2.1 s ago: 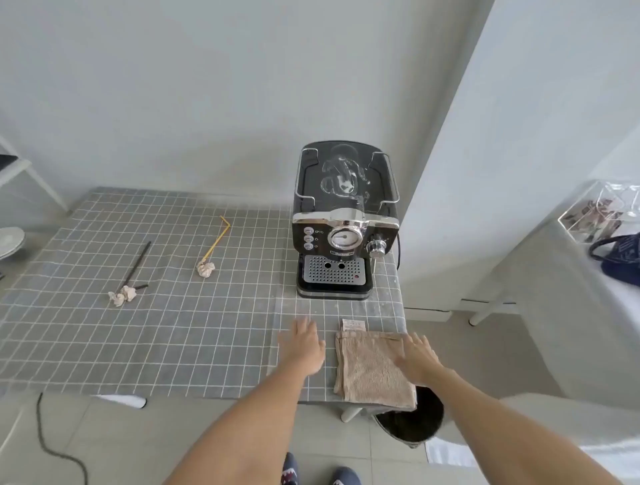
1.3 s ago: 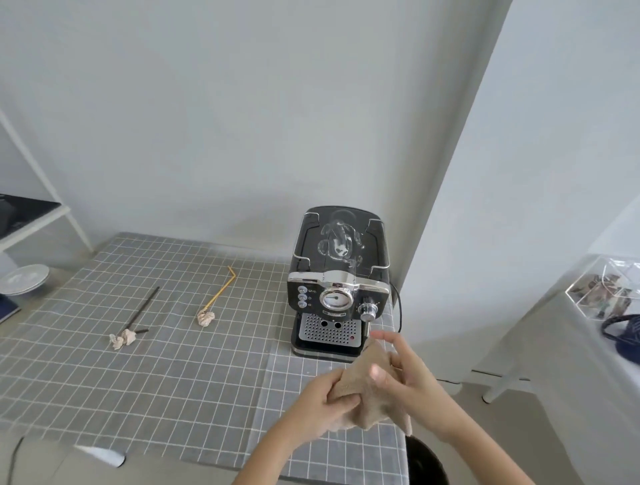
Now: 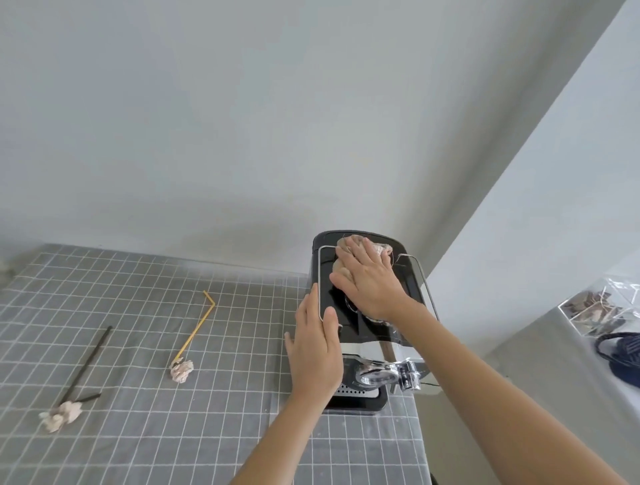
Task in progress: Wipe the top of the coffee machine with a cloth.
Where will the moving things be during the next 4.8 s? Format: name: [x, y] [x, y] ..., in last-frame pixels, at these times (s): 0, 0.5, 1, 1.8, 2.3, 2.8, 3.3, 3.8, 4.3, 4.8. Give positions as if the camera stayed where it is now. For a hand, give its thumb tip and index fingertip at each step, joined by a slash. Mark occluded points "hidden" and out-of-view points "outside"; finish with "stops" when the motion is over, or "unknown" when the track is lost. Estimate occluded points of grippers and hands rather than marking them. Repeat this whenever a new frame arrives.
beige cloth: [358, 255] [365, 285] [374, 266] [399, 313] [386, 283] [383, 289] [380, 291] [386, 296] [384, 334] [396, 288]
right hand: [334, 271]/[338, 245] [348, 301]/[334, 285] [376, 255]/[365, 251] [402, 262]/[395, 287] [355, 264]/[378, 242] [363, 267]/[383, 244] [348, 275]/[360, 243] [356, 275]/[368, 248] [387, 360]/[369, 328] [386, 264]/[382, 237]

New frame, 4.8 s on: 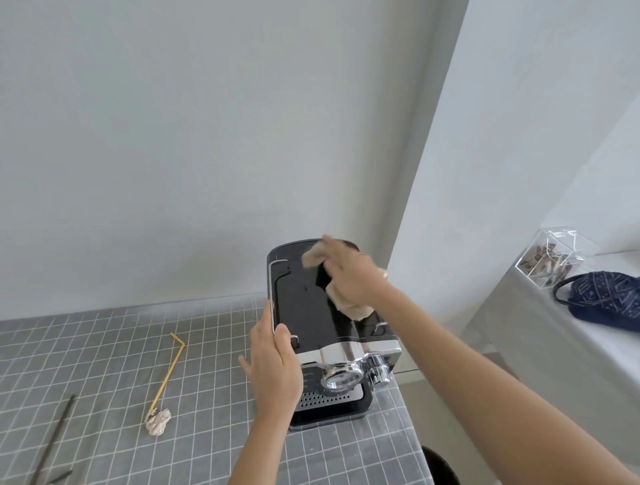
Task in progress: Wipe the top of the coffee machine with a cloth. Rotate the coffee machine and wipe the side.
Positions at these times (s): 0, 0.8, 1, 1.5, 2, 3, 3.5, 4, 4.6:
beige cloth: [345, 285] [334, 290] [324, 282] [312, 282] [326, 289] [333, 315] [385, 434] outside outside
left hand: [278, 324]/[271, 300] [280, 322]/[273, 296] [276, 326]/[267, 298] [277, 324]/[264, 295] [274, 327]/[265, 299] [271, 325]/[267, 299] [271, 323]/[267, 296] [277, 323]/[279, 306] [259, 290]/[271, 286]
right hand: [329, 265]/[323, 240] [311, 289]/[306, 266] [280, 281]/[299, 254] [277, 277]/[272, 263] [307, 280]/[303, 260] [321, 334]/[313, 302] [397, 440]/[386, 402] [413, 399]/[398, 386] [382, 282]/[378, 297]

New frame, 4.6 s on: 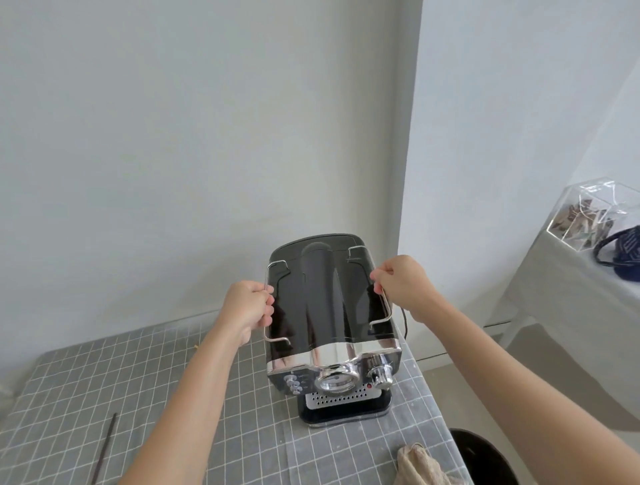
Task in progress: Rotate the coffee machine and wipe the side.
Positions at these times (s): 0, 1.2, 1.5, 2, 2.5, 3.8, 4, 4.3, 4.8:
beige cloth: [420, 468] [420, 468] outside [432, 395] [408, 368] [415, 460] [443, 405] [437, 330] [416, 368]
black coffee machine: [331, 325] [319, 352] [328, 347] stops
left hand: [259, 300]/[271, 294] [320, 252]/[303, 275] [376, 291]/[348, 268] [382, 285]/[336, 256] [381, 288]/[335, 259] stops
right hand: [383, 275]/[378, 292] [374, 434]/[364, 423] outside/[403, 484] [445, 382]/[434, 372] [429, 351]/[409, 343] [429, 463]/[434, 451] [437, 410]/[446, 418] [438, 335]/[438, 313] [415, 371]/[423, 346]

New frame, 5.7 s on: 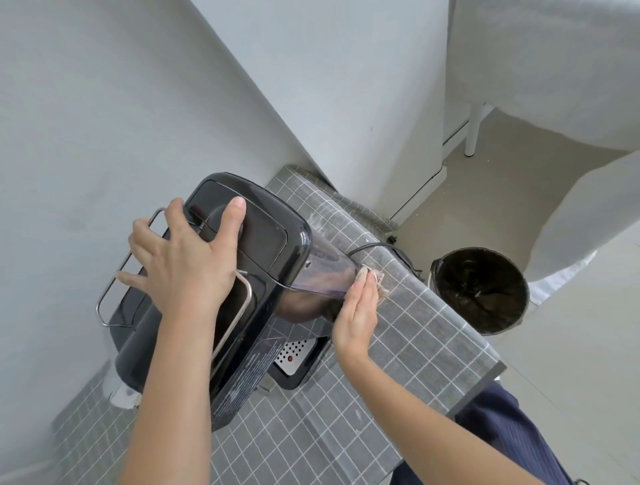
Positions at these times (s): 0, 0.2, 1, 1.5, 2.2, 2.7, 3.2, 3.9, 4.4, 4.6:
beige cloth: [371, 283] [312, 339] [308, 297] [311, 305] [317, 387] [388, 314] [378, 305] [377, 319] [395, 343] [373, 343]
right hand: [360, 284]/[369, 270] [324, 316]/[342, 295] [270, 316]/[282, 268] [272, 328]/[258, 303] [325, 375]/[325, 369] [395, 275]/[392, 278] [358, 252]/[360, 250] [366, 272]/[359, 266] [356, 304]/[348, 300] [360, 307]/[351, 301]

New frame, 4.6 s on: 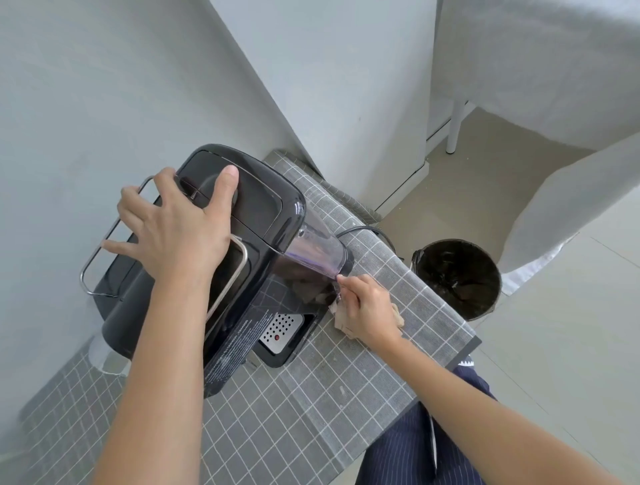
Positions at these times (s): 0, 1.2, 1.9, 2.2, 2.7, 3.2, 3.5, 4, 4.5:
beige cloth: [358, 320] [352, 309] [358, 297] [357, 289] [366, 364] [353, 340] stops
black coffee machine: [226, 268] [226, 268] [226, 268] [226, 268] [226, 268] [224, 289] [199, 306] [190, 269] [203, 247]
left hand: [227, 170]/[172, 175] [227, 169]/[168, 170] [226, 171]/[170, 174] [228, 173]/[174, 176] [212, 173]/[166, 171] [101, 230]/[124, 229] [101, 232]/[124, 235] [74, 290]/[76, 294] [98, 287]/[102, 289]
right hand: [346, 286]/[338, 280] [340, 269]/[342, 270] [351, 249]/[352, 254] [346, 239]/[348, 243] [355, 336]/[345, 338] [229, 321]/[215, 336] [206, 300]/[204, 331] [180, 157]/[178, 171] [190, 151]/[191, 171]

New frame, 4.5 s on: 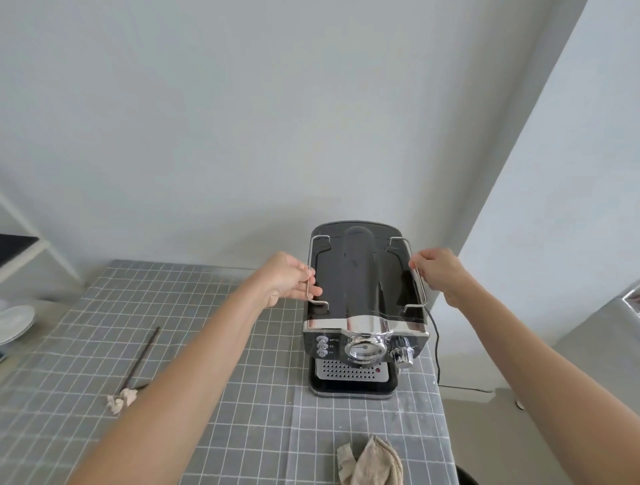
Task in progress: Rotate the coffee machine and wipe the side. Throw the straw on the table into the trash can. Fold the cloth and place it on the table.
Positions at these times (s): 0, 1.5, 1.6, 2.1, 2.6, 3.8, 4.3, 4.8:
beige cloth: [372, 464] [372, 464] [372, 464] [372, 464] [372, 464] [372, 464] outside outside
yellow bendy straw: hidden [218, 326] [220, 324] [228, 368] outside outside hidden hidden
dark brown bendy straw: [140, 358] [142, 358] [148, 356] [171, 382] outside hidden hidden hidden
left hand: [309, 274]/[311, 278] [135, 365]/[128, 368] [138, 365]/[135, 369] [170, 393]/[170, 406] outside outside [368, 474]/[355, 445] [364, 483]/outside
right hand: [416, 262]/[412, 273] [229, 343]/[225, 343] [222, 333]/[223, 348] [234, 386]/[232, 396] outside outside outside outside

